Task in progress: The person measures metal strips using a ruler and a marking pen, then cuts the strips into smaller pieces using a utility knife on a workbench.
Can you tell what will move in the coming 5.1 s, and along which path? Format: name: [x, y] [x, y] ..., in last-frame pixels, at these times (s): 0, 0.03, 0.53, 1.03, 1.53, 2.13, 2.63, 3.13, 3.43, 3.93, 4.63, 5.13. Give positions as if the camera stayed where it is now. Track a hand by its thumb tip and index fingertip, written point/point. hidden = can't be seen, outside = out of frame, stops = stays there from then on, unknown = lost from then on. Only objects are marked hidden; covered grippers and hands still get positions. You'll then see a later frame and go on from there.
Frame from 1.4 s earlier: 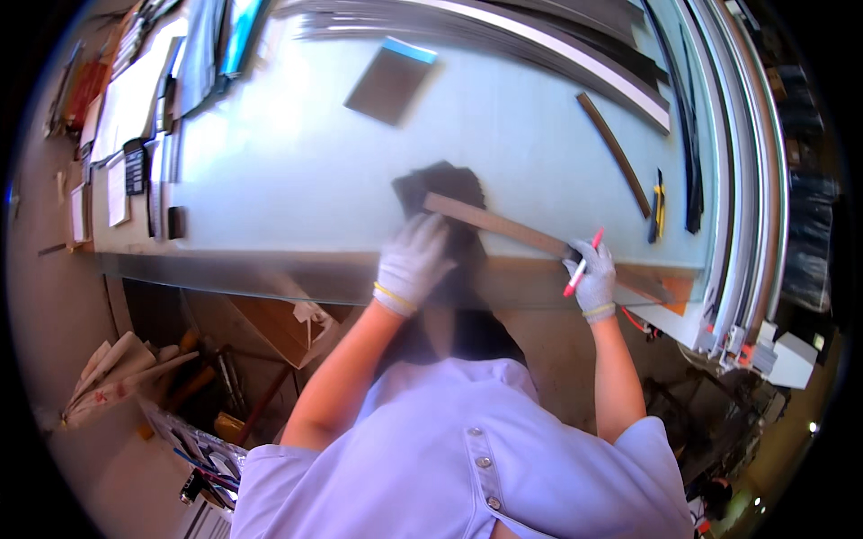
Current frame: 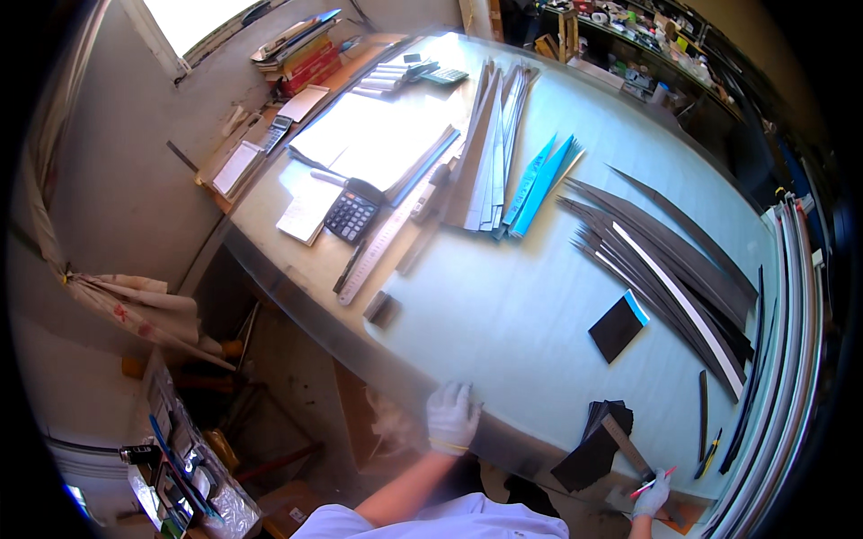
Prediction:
long graduated steel ruler: [645, 470] [645, 472] [641, 475] [640, 475] [642, 475] [637, 477] [641, 473] [637, 473] [638, 472] [639, 473] [620, 488] [630, 483]
red and white marking pen: [651, 482] [651, 483] [643, 486] [647, 489] [644, 489] [640, 492] [645, 493] [628, 464] [627, 461] [628, 458] [620, 511] [638, 504]
fanned stack of black sheets: [596, 446] [596, 446] [596, 446] [597, 442] [595, 440] [596, 440] [596, 439] [596, 439] [596, 439] [596, 439] [611, 420] [617, 409]
left hand: [479, 403]/[468, 384] [479, 403]/[469, 385] [474, 398]/[464, 376] [589, 456]/[605, 430] [584, 452]/[601, 430] [584, 452]/[599, 430] [582, 450]/[600, 429] [582, 448]/[597, 430] [583, 449]/[597, 430] [583, 449]/[599, 430] [604, 424]/[620, 402] [571, 473]/[594, 446]
right hand: [661, 472]/[657, 474] [661, 472]/[657, 474] [650, 482]/[653, 474] [643, 489]/[651, 478] [640, 487]/[646, 475] [635, 493]/[643, 479] [645, 478]/[652, 470] [623, 446]/[626, 445] [622, 444]/[626, 445] [623, 442]/[625, 442] [620, 508]/[632, 493] [630, 501]/[644, 485]

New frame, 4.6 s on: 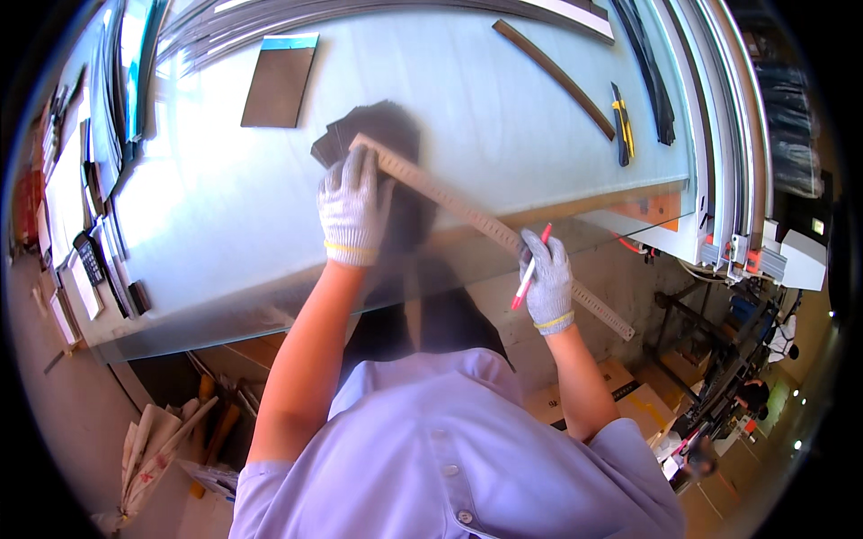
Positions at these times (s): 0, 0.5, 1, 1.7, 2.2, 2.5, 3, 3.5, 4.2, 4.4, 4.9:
long graduated steel ruler: [504, 236] [519, 219] [509, 208] [503, 202] [501, 202] [501, 201] [504, 202] [539, 222] [534, 190] [513, 214] [495, 236]
red and white marking pen: [531, 267] [555, 241] [555, 230] [559, 223] [458, 207] [454, 205] [538, 205] [572, 277] [570, 264] [548, 260] [546, 260]
fanned stack of black sheets: [384, 175] [382, 156] [382, 156] [382, 156] [382, 156] [382, 156] [382, 156] [384, 154] [463, 113] stops
dark sheet stack with blue end: [280, 81] [280, 81] [280, 81] [280, 81] [280, 81] [280, 81] [280, 81] [280, 81] [310, 171] [313, 220] [334, 246]
left hand: [384, 185]/[369, 149] [404, 266]/[392, 221] [404, 261]/[390, 218] [404, 260]/[390, 220] [401, 262]/[389, 220] [401, 263]/[389, 220] [400, 261]/[389, 220] [387, 223]/[342, 183] [321, 209]/[297, 164] [335, 256]/[300, 216] [350, 279]/[325, 249]
right hand: [531, 260]/[527, 236] [542, 241]/[541, 213] [545, 225]/[542, 200] [536, 205]/[546, 186] [426, 192]/[431, 189] [424, 192]/[429, 188] [529, 179]/[536, 164] [572, 257]/[573, 253] [555, 251]/[566, 227] [529, 253]/[537, 224] [536, 259]/[531, 236]

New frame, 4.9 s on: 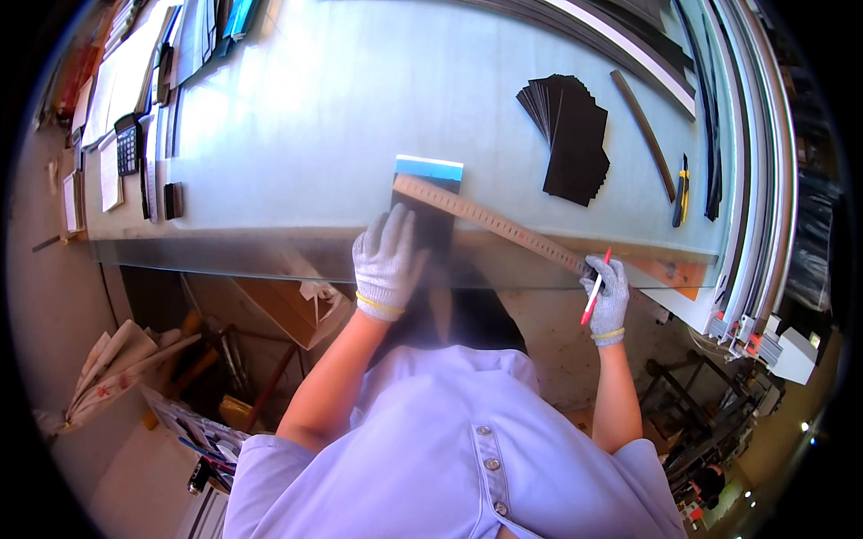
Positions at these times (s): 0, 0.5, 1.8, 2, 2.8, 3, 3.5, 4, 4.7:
long graduated steel ruler: [556, 253] [549, 232] [541, 231] [539, 229] [535, 229] [536, 229] [539, 239] [549, 248] [539, 231]
red and white marking pen: [595, 287] [599, 265] [593, 265] [599, 268] [498, 218] [498, 219] [579, 269] [573, 282] [570, 252]
dark sheet stack with blue end: [423, 213] [424, 210] [428, 211] [427, 210] [426, 213] [426, 213] [423, 214] [430, 162] [431, 161]
left hand: [420, 251]/[410, 213] [413, 245]/[411, 213] [415, 247]/[412, 214] [415, 247]/[412, 214] [412, 246]/[411, 215] [412, 245]/[410, 214] [413, 244]/[411, 214] [425, 222]/[425, 181] [425, 255]/[420, 209]
right hand: [584, 285]/[589, 262] [592, 264]/[598, 243] [592, 269]/[595, 245] [591, 250]/[602, 235] [470, 208]/[475, 202] [470, 210]/[475, 205] [557, 265]/[576, 247] [556, 281]/[561, 254] [558, 253]/[563, 230]

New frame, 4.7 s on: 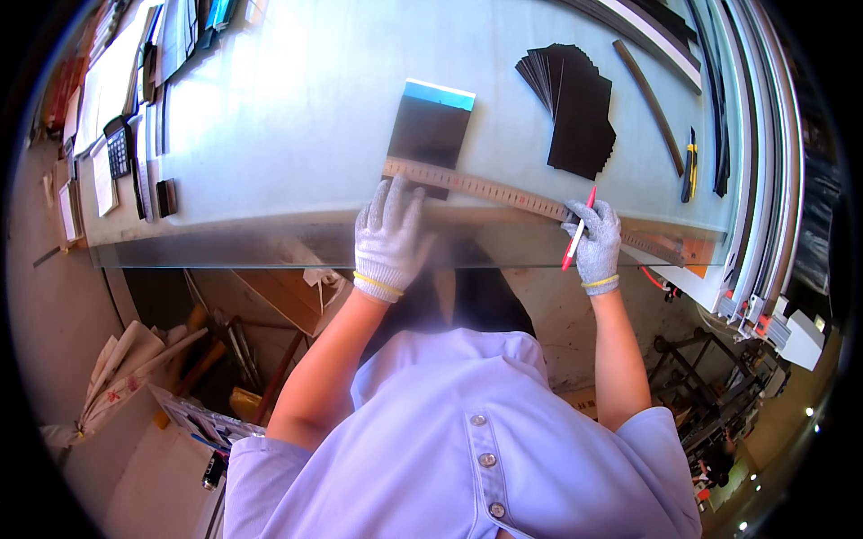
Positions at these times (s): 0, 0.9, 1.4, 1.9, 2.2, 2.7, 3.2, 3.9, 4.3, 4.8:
long graduated steel ruler: [545, 208] [542, 204] [540, 203] [558, 209] [546, 231] [650, 158] [650, 146] stops
red and white marking pen: [578, 229] [484, 223] [484, 221] [615, 253] [596, 287] [656, 194] [655, 183] stops
dark sheet stack with blue end: [427, 137] [427, 137] [427, 137] [427, 137] [422, 145] [389, 174] [481, 251] [472, 225] [392, 172] [392, 175]
left hand: [426, 236]/[418, 188] [425, 234]/[418, 190] [426, 233]/[418, 190] [422, 232]/[412, 189] [419, 235]/[416, 195] [399, 210]/[399, 186] [454, 247]/[451, 195] [429, 209]/[431, 188] [383, 176]/[374, 162] [373, 177]/[364, 163]
right hand: [565, 229]/[570, 206] [457, 206]/[461, 202] [457, 203]/[461, 200] [593, 240]/[616, 221] [584, 276]/[589, 266] [652, 207]/[666, 194] [510, 271]/[505, 274] [516, 234]/[522, 219] [426, 187]/[423, 187] [663, 170]/[668, 167]

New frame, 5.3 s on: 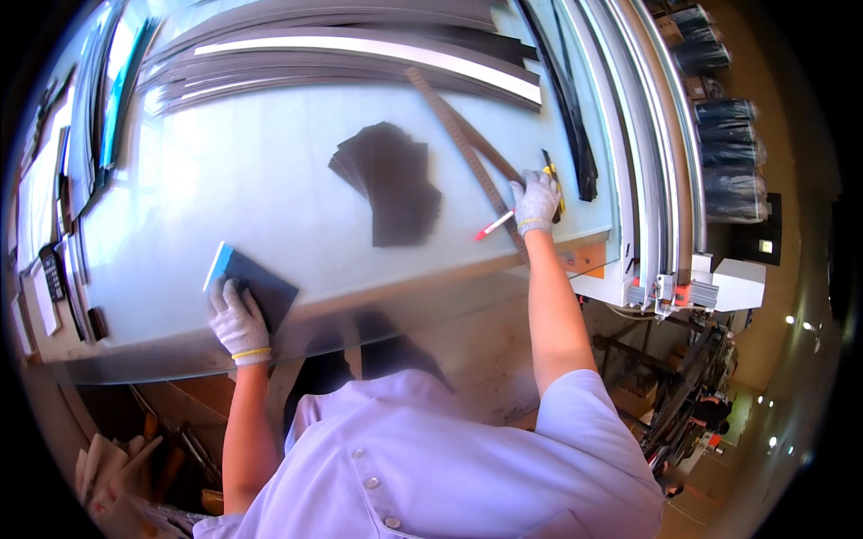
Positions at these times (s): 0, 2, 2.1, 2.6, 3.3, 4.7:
plain brown metal straightedge: [481, 143] [252, 272] stops
right hand: [513, 183]/[526, 176] [338, 322]/[325, 304] [338, 323]/[325, 304] [332, 313]/[338, 311] [338, 319]/[325, 305] [339, 320]/[324, 305]

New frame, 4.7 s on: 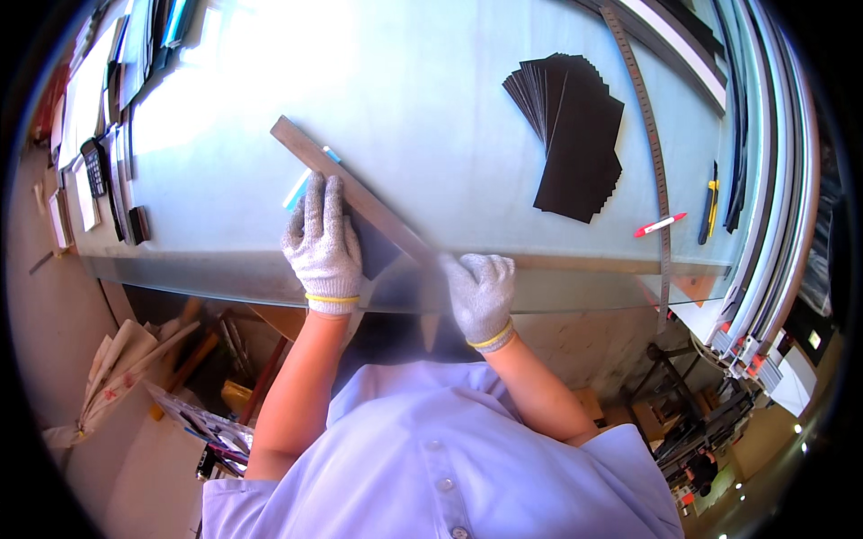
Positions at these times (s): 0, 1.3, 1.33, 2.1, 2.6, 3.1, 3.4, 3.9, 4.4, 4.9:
plain brown metal straightedge: [359, 194] [355, 188] [354, 188] [372, 175] [374, 180] stops
yellow and black utility knife: [709, 205] [709, 205] [709, 205] [431, 149] [368, 181] [450, 265] [448, 240] [430, 244] [354, 149] [451, 266]
thin dark offcut with blue tip: hidden hidden hidden hidden hidden hidden [511, 210] [519, 235] stops
left hand: [339, 221]/[333, 177] [369, 224]/[306, 152] [368, 223]/[306, 151] [390, 214]/[327, 148] [371, 205]/[327, 151] [387, 217]/[327, 153] [392, 219]/[328, 154] [386, 219]/[329, 153] [390, 216]/[330, 152] [372, 216]/[329, 156]
right hand: [454, 275]/[444, 255] [679, 210]/[693, 196] [684, 209]/[698, 198] [449, 163]/[431, 110] [392, 193]/[367, 152] [470, 270]/[443, 229] [467, 246]/[439, 207] [447, 252]/[425, 211] [377, 158]/[353, 120] [469, 275]/[443, 233]

